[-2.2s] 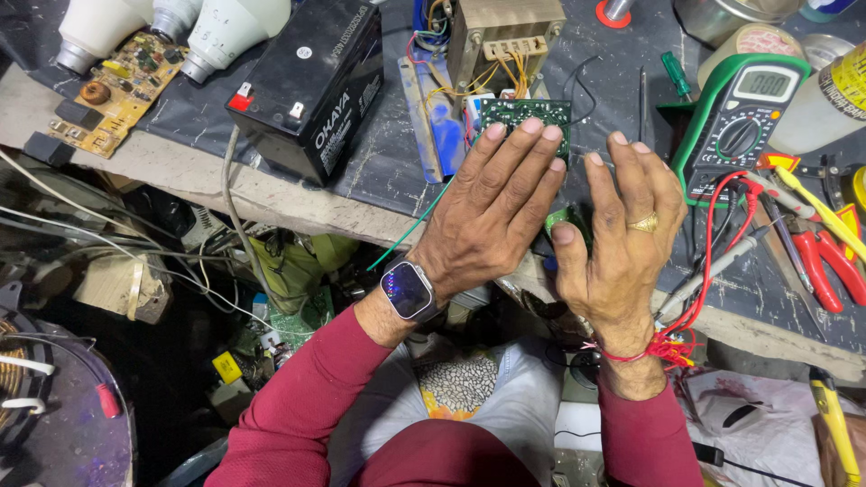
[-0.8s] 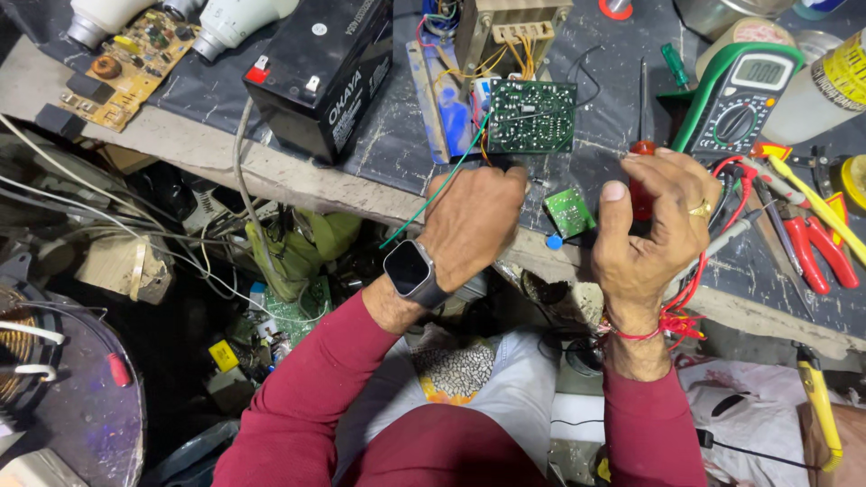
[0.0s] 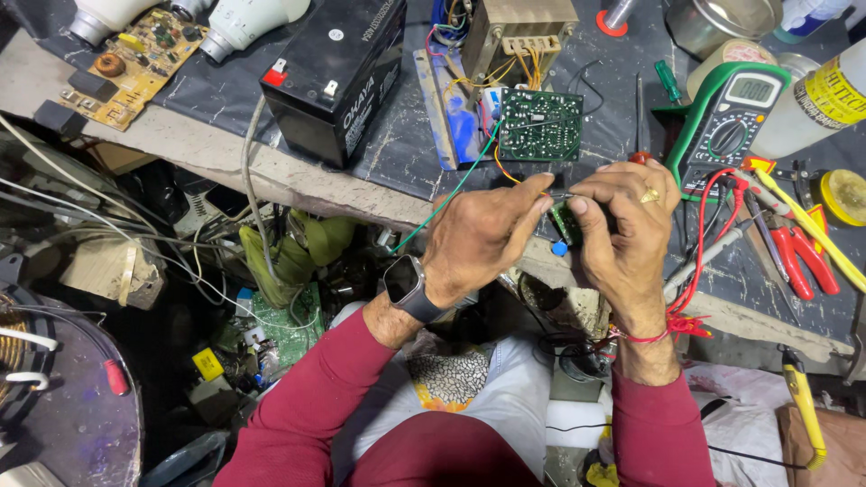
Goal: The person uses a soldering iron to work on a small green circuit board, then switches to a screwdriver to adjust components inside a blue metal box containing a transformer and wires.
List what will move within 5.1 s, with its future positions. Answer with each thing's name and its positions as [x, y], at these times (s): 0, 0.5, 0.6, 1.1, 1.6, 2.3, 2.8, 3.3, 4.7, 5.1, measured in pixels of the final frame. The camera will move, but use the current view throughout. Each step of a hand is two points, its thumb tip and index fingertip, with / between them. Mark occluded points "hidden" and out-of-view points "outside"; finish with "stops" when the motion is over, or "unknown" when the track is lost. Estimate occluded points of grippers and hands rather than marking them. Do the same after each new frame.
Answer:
yellow soldering iron: [801, 399] [801, 399] [801, 399] [801, 399] [801, 399] [801, 399] [801, 399] [801, 399] outside [588, 356]
left hand: [545, 206]/[549, 180] [555, 195]/[554, 198] [556, 198]/[555, 201] [557, 200]/[560, 201] [554, 203]/[554, 204] [537, 198]/[540, 197] [501, 234]/[507, 194] [473, 251]/[473, 236] [562, 258]/[559, 233] [562, 256]/[552, 226]
right hand: [574, 198]/[577, 197] [575, 204]/[578, 195] [571, 204]/[575, 195] [564, 210]/[574, 197] [567, 219]/[592, 185] [556, 208]/[568, 201] [586, 228]/[628, 202] [547, 248]/[592, 213] [670, 437]/[679, 433] [567, 327]/[581, 323]

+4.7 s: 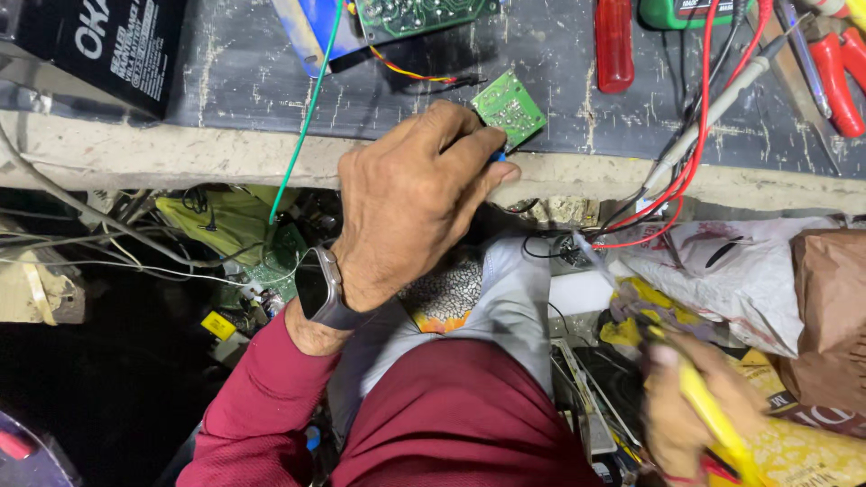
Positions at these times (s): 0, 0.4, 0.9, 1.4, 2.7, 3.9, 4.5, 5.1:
small green circuit board: [509, 111] [512, 108] [505, 100] [505, 110] [519, 103] [519, 103] [523, 102] [533, 187]
yellow soldering iron: [690, 386] [575, 263] [623, 310] [689, 283] [737, 302] [806, 283] [636, 108] [698, 227]
small blue disc capacitor: [499, 157] [497, 155] [490, 150] [496, 158] [503, 168] [679, 71] stops
left hand: [511, 173]/[499, 137] [509, 170]/[486, 130] [502, 167]/[481, 142] [493, 175]/[478, 155] [490, 185]/[473, 175] [435, 293]/[418, 268] [290, 295]/[257, 293] [487, 215]/[497, 182]
right hand: [682, 338]/[692, 332] [550, 238]/[566, 230] [604, 284]/[611, 280] [701, 296]/[708, 284] [763, 325]/[756, 294] [822, 277]/[754, 250] [526, 141]/[628, 70] [546, 227]/[691, 223]

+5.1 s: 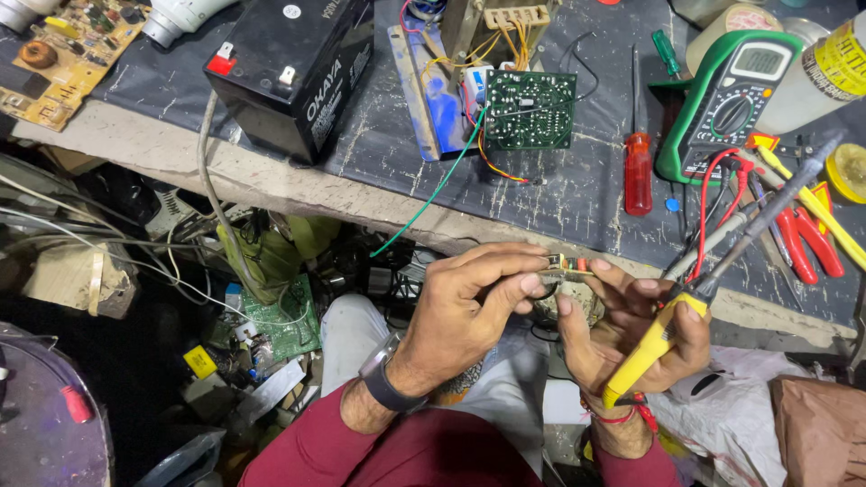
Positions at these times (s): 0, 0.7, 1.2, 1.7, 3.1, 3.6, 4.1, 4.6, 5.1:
small green circuit board: [566, 268] [573, 290] [575, 293] [576, 296] [566, 267] [569, 265] [564, 247] stops
yellow soldering iron: [686, 308] [708, 327] [716, 332] [721, 332] [685, 293] [683, 293] [671, 270] stops
left hand: [533, 280]/[542, 258] [518, 292]/[543, 288] [528, 296]/[547, 295] [520, 295]/[545, 293] [513, 274]/[545, 256] [531, 265]/[545, 247] [541, 246]/[554, 214] [541, 242]/[548, 211] [539, 242]/[548, 208]
right hand: [565, 304]/[680, 312] [599, 314]/[713, 335] [605, 313]/[720, 335] [597, 318]/[728, 341] [587, 290]/[689, 294] [582, 287]/[688, 292] [586, 272]/[679, 265] [578, 279]/[677, 265] [568, 279]/[671, 267]

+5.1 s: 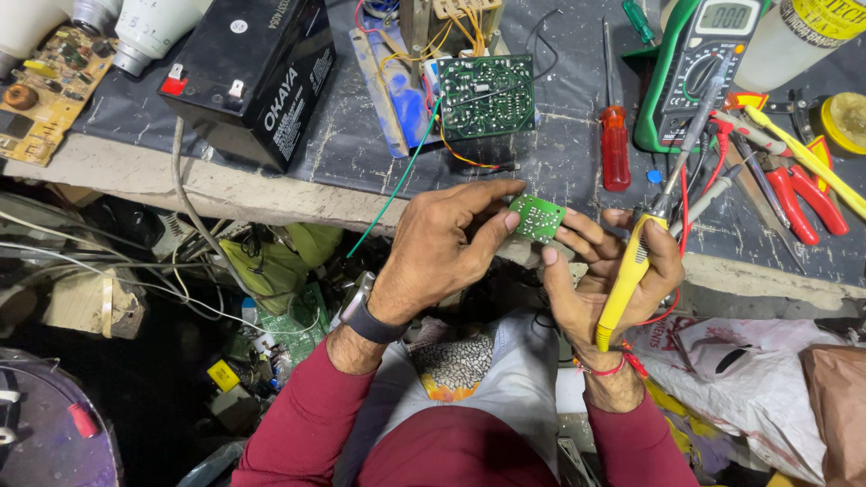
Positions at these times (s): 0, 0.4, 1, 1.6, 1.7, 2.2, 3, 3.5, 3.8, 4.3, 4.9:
yellow soldering iron: [645, 233] [649, 233] [655, 223] [656, 221] [657, 222] [648, 217] [625, 213] [646, 217] [651, 228] [652, 234] [594, 209]
green wire: [402, 179] [402, 179] [402, 179] [402, 179] [402, 179] [402, 179] [402, 179] [402, 179] [402, 179] [437, 122] [440, 126]
left hand: [512, 217]/[518, 182] [519, 239]/[519, 183] [523, 213]/[504, 224] [524, 196]/[511, 218] [525, 196]/[512, 218] [522, 224]/[521, 193] [521, 233]/[512, 171] [387, 320]/[374, 305] [365, 281]/[320, 235] [437, 134]/[427, 129] [430, 145]/[425, 138]
right hand: [552, 253]/[648, 229] [551, 249]/[651, 228] [560, 240]/[657, 215] [562, 238]/[660, 214] [562, 238]/[661, 215] [567, 236]/[653, 209] [546, 249]/[625, 205] [569, 244]/[656, 212] [570, 247]/[654, 221] [625, 237]/[646, 214] [566, 203]/[594, 186]

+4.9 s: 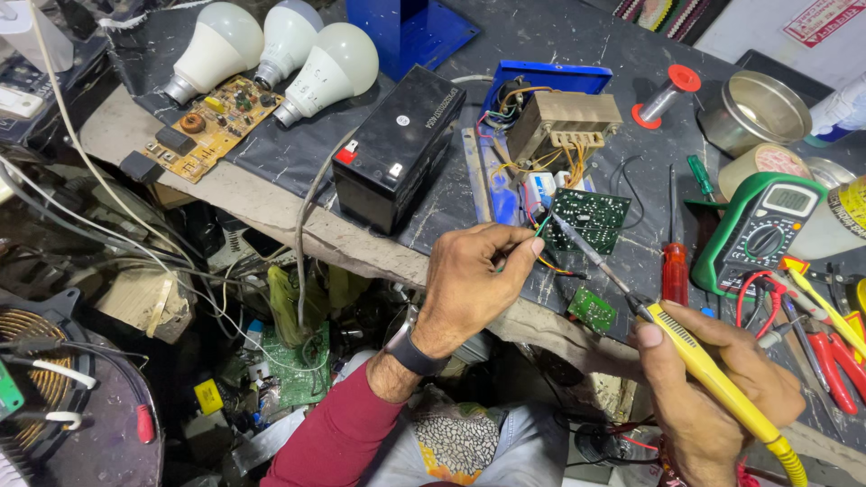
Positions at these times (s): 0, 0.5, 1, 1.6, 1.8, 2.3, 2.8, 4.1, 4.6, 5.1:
yellow soldering iron: [674, 333] [678, 325] [788, 363] outside [839, 378] [696, 349] [675, 337] [697, 372] [684, 374] [675, 373]
green wire: [541, 227] [540, 226] [531, 218] [681, 269] [596, 364] [513, 367] [508, 363] [448, 426] [417, 409] [407, 365]
thin black wire: [631, 225] [631, 225] [631, 225] [623, 320] [619, 358] [484, 398] [478, 381] [473, 331] [452, 368] [447, 360]
left hand: [536, 243]/[529, 235] [535, 242]/[527, 235] [558, 236]/[540, 222] [632, 282]/[666, 231] [596, 332]/[598, 306] [490, 303]/[509, 276] [485, 298]/[501, 272] [476, 342]/[495, 330] [494, 365]/[502, 346] [481, 359]/[492, 340]
right hand: [648, 321]/[675, 312] [655, 316]/[672, 307] [774, 366]/[786, 348] [827, 465]/outside outside [680, 337]/[691, 329] [655, 324]/[666, 320] [677, 378]/[707, 349] [599, 382]/[689, 356] [585, 383]/[680, 351]

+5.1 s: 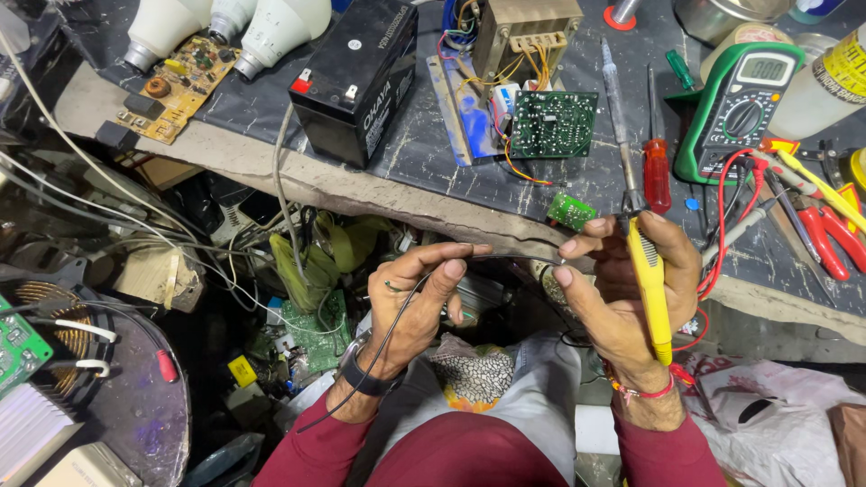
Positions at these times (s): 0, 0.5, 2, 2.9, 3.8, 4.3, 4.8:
yellow soldering iron: [641, 246] [645, 257] [650, 347] [640, 222] [706, 331] [646, 370] [639, 370]
green wire: [392, 287] [389, 304] [488, 410] [531, 293] stops
thin black wire: [428, 275] [423, 285] [535, 333] [552, 242] stops
left hand: [457, 266]/[468, 250] [453, 273]/[466, 256] [508, 363]/[512, 314] [554, 248]/[546, 237] [545, 249]/[530, 258] [544, 247]/[535, 250] [546, 247]/[540, 247]
right hand: [561, 275]/[642, 222] [565, 281]/[649, 231] [564, 349]/[660, 330] [570, 242]/[644, 193] [653, 332]/[716, 326] [638, 372]/[670, 355] [631, 363]/[658, 352]

